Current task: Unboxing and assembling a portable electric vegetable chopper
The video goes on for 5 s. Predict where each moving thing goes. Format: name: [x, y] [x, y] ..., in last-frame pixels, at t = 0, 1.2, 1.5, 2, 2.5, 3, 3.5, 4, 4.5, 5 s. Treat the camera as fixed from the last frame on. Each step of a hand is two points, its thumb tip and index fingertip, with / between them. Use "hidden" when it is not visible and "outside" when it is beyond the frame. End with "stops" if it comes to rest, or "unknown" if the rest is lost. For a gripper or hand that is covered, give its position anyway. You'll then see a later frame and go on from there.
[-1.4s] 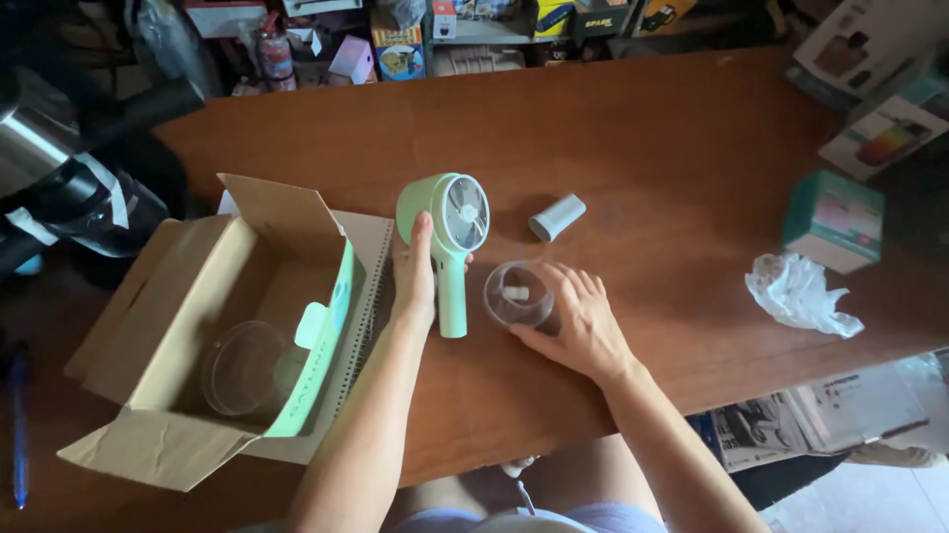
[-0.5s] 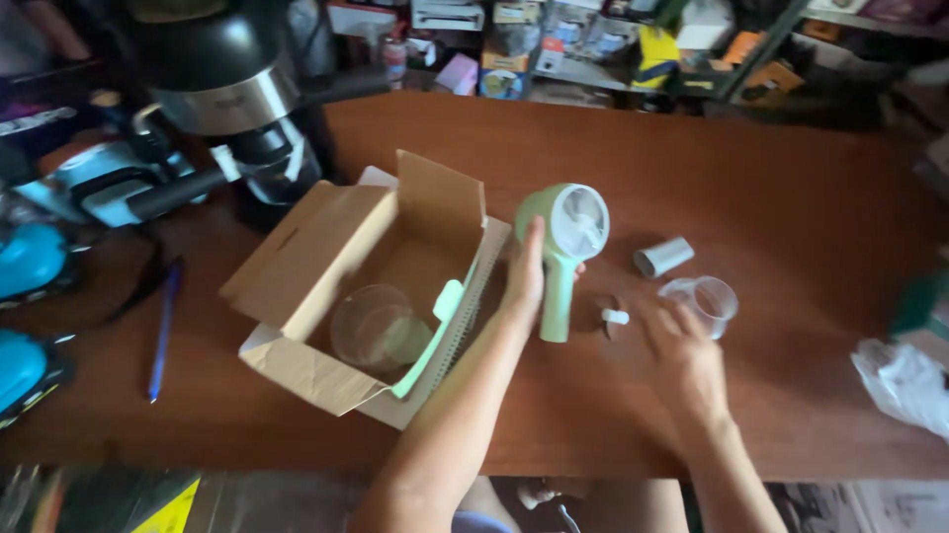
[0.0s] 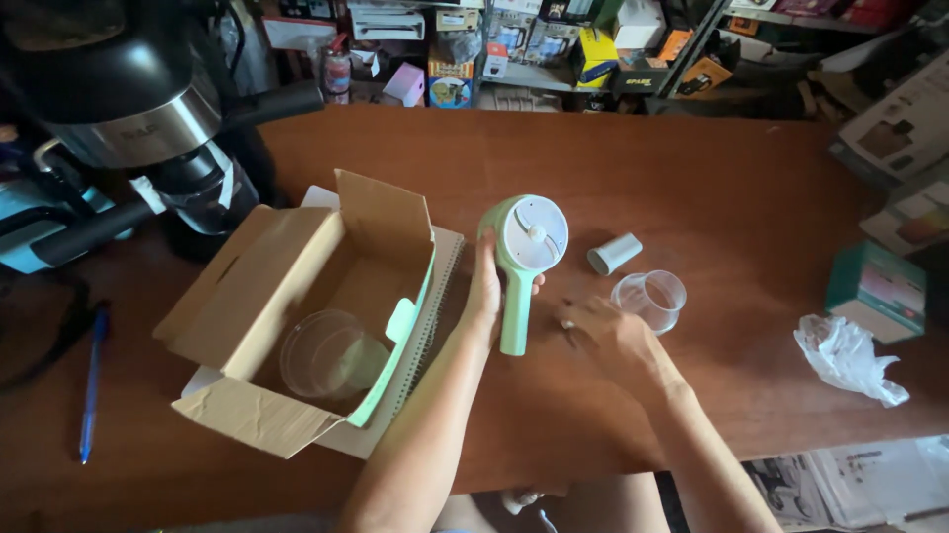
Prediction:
mint green chopper body with handle: [520, 253] [523, 243] [526, 244] [527, 244] [524, 242] [528, 237] [528, 236] [527, 242] [536, 252] [525, 258]
round metal slicing disc with white rim: [535, 234] [538, 225] [548, 228] [552, 229] [555, 230] [561, 224] [561, 223] [555, 226] [551, 227] [534, 223]
small chopping blade with white hub: [568, 323] [592, 224] [584, 223] [569, 225] [573, 227] [580, 224] [582, 221] [572, 218] [571, 220] [546, 232]
left hand: [486, 216]/[519, 239] [525, 207]/[510, 220] [527, 206]/[497, 226] [534, 215]/[500, 228] [531, 246]/[502, 214] [548, 253]/[499, 206] [549, 256]/[503, 210] [533, 236]/[510, 225] [514, 223]/[530, 232] [496, 214]/[532, 242]
right hand: [567, 336]/[562, 325] [595, 231]/[607, 216] [582, 232]/[594, 213] [568, 236]/[576, 220] [570, 239]/[581, 220] [576, 234]/[589, 209] [575, 230]/[592, 206] [588, 224]/[582, 202] [580, 225]/[581, 208] [583, 228]/[589, 207]

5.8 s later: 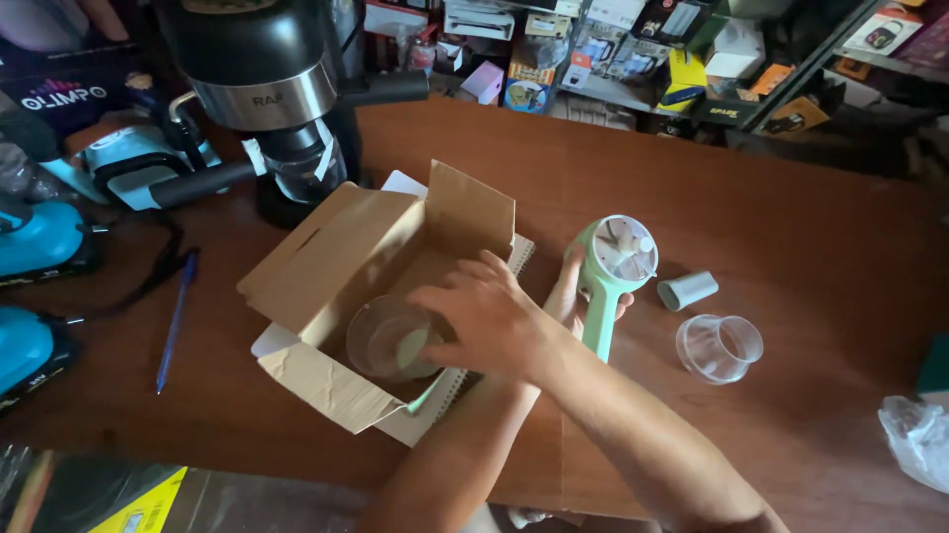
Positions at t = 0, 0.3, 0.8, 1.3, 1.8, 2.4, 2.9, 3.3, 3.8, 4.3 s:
mint green chopper body with handle: [605, 278] [607, 275] [605, 272] [605, 278] [606, 278] [615, 272] [618, 268] [634, 276] [653, 285] [662, 292]
round metal slicing disc with white rim: [624, 249] [623, 246] [626, 245] [624, 246] [625, 247] [639, 258] [660, 270] [675, 285] [686, 293] [710, 302]
small chopping blade with white hub: [629, 244] [628, 240] [638, 240] [635, 242] [634, 245] [657, 264] [682, 277] [694, 291] [708, 300] hidden
clear plastic chopper bowl: [393, 339] [387, 338] [626, 338] [748, 316] [651, 253] [672, 266] [698, 279] [703, 292] [707, 301] [733, 306]
left hand: [579, 243]/[603, 257] [580, 240]/[607, 254] [587, 247]/[601, 262] [580, 237]/[613, 261] [585, 237]/[617, 267] [633, 233]/[609, 250] [623, 273]/[601, 237] [641, 292]/[620, 241] [657, 315]/[634, 254] [669, 345]/[648, 268]
right hand: [421, 357]/[418, 306] [420, 348]/[424, 337] [632, 406]/[641, 278] [701, 343]/[781, 266] [639, 293]/[644, 208] [653, 310]/[672, 224] [699, 302]/[741, 230] [688, 312]/[717, 245] [694, 331]/[722, 256] [714, 340]/[744, 250]

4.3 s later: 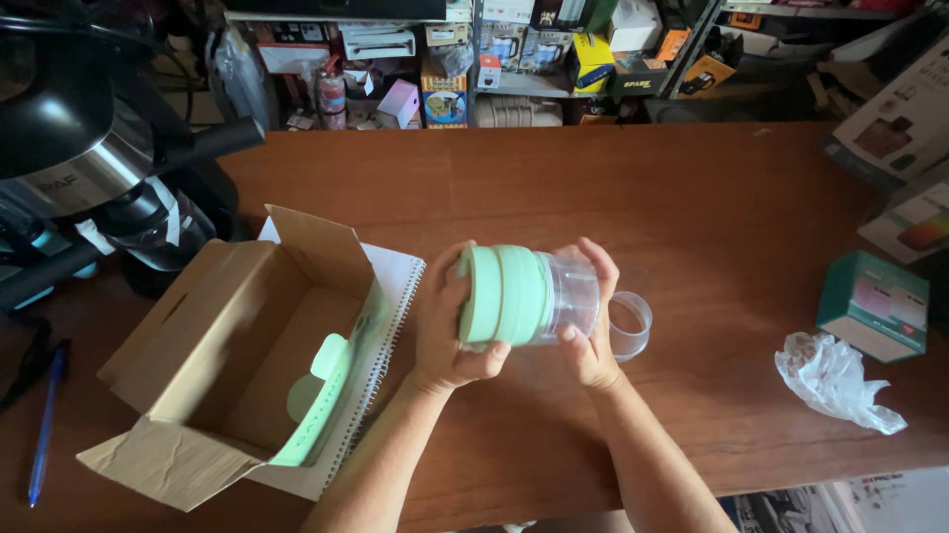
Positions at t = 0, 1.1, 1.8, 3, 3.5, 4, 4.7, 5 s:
mint green chopper body with handle: [501, 298] [502, 304] [488, 295] [470, 286] [492, 296] [476, 281] stops
round metal slicing disc with white rim: [550, 298] [542, 304] [537, 290] [547, 273] [571, 270] [548, 280] [520, 300] [518, 299]
clear plastic chopper bowl: [571, 298] [566, 305] [549, 292] [553, 276] [576, 271] [568, 279] [544, 282] [563, 263]
left hand: [516, 349]/[484, 276] [507, 351]/[479, 275] [485, 310]/[459, 257] [462, 279]/[443, 245] [498, 285]/[463, 261] [505, 290]/[476, 256] [491, 251]/[531, 260] [510, 268]/[532, 274]
right hand: [558, 336]/[582, 237] [556, 342]/[568, 247] [572, 303]/[542, 238] [606, 266]/[571, 235] [636, 257]/[591, 232] [587, 274]/[574, 223] [531, 311]/[543, 244] [577, 268]/[576, 216]

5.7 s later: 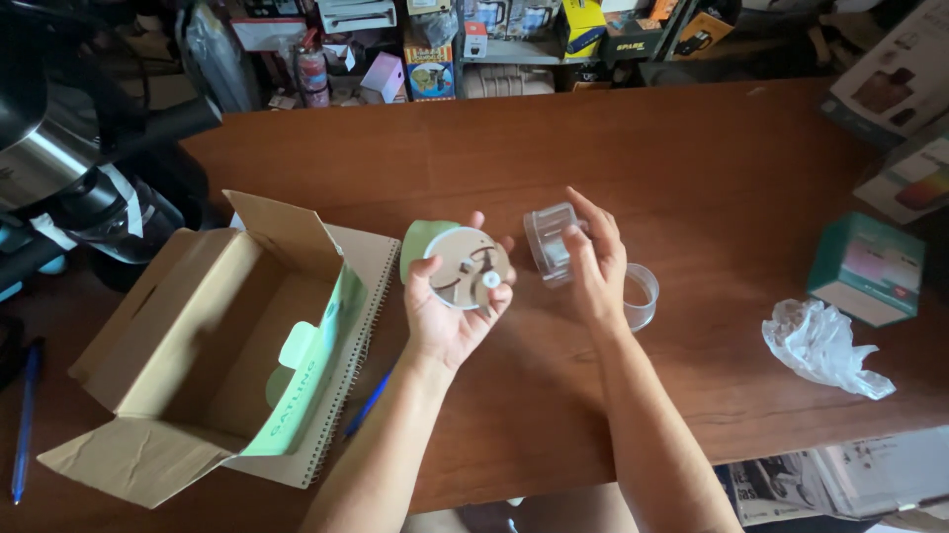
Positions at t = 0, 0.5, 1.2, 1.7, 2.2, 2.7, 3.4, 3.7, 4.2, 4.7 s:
mint green chopper body with handle: [421, 252] [421, 252] [421, 252] [421, 252] [421, 252] [421, 252] [420, 276] [407, 268] [425, 260] [430, 255]
round metal slicing disc with white rim: [466, 266] [455, 265] [462, 271] [475, 280] [528, 322] [506, 331] stops
small chopping blade with white hub: [489, 280] [489, 276] [488, 280] [533, 259] [532, 244] [545, 227] [543, 259] [537, 260] [527, 261] [516, 263]
clear plastic chopper bowl: [556, 244] [535, 268] [555, 266] stops
left hand: [433, 255]/[476, 214] [429, 256]/[471, 210] [445, 258]/[476, 216] [465, 260]/[489, 230] [546, 340]/[525, 295] [483, 281]/[469, 278] [454, 271]/[400, 217] [443, 256]/[379, 206] [446, 247]/[404, 209] [476, 272]/[403, 206]
right hand: [570, 232]/[572, 191] [493, 311]/[504, 256] [491, 300]/[489, 267] [532, 255]/[524, 240] [547, 239]/[533, 227] [552, 241]/[559, 213] [528, 255]/[529, 236] [484, 261]/[472, 231] [476, 289]/[481, 272] [508, 275]/[524, 250]

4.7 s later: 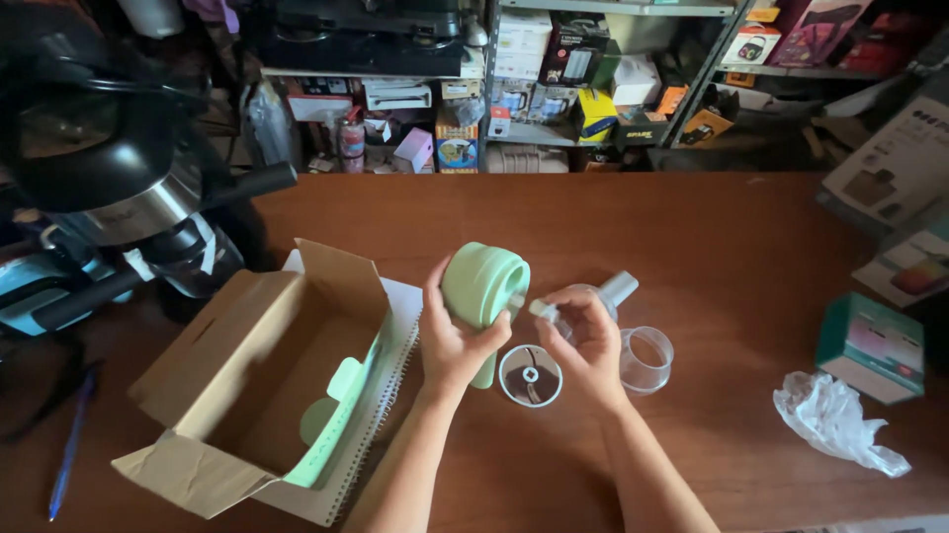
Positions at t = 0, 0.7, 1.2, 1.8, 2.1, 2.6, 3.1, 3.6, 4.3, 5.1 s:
mint green chopper body with handle: [485, 292] [492, 286] [499, 284] [504, 284] [504, 285] [499, 280] stops
left hand: [508, 317]/[448, 256] [507, 319]/[456, 266] [511, 321]/[464, 268] [511, 321]/[460, 266] [515, 322]/[461, 265] [512, 319]/[456, 265] stops

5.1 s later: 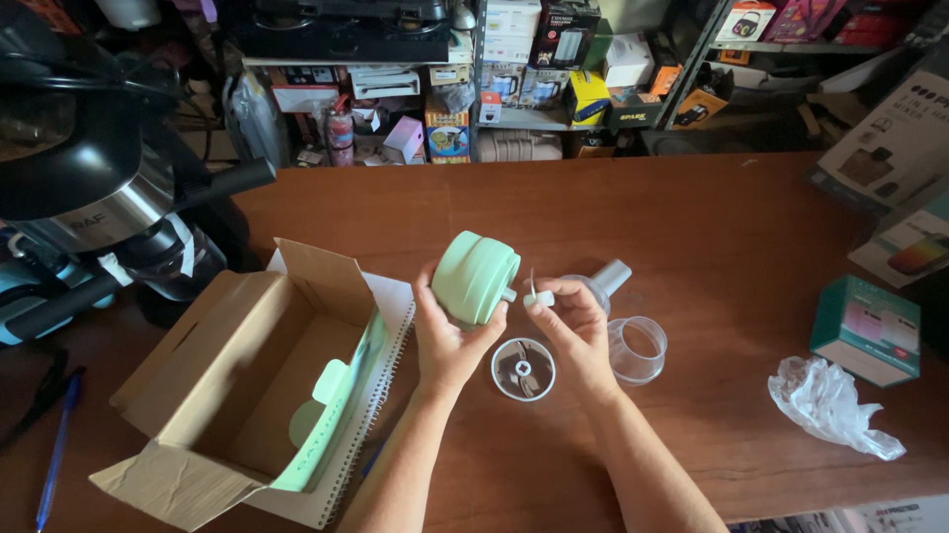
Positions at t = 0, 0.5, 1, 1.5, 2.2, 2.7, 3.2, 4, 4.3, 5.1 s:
small chopping blade with white hub: [538, 299] [529, 303] [524, 299] [521, 302] [538, 293] [522, 297] [528, 295] [530, 293] [549, 291] [561, 302]
right hand: [530, 307]/[539, 287] [521, 316]/[540, 302] [527, 310]/[524, 282] [516, 315]/[515, 289] [541, 305]/[544, 285] [520, 307]/[532, 294] [526, 304]/[539, 295] [530, 299]/[536, 291] [565, 285]/[547, 291] [572, 293]/[553, 291]

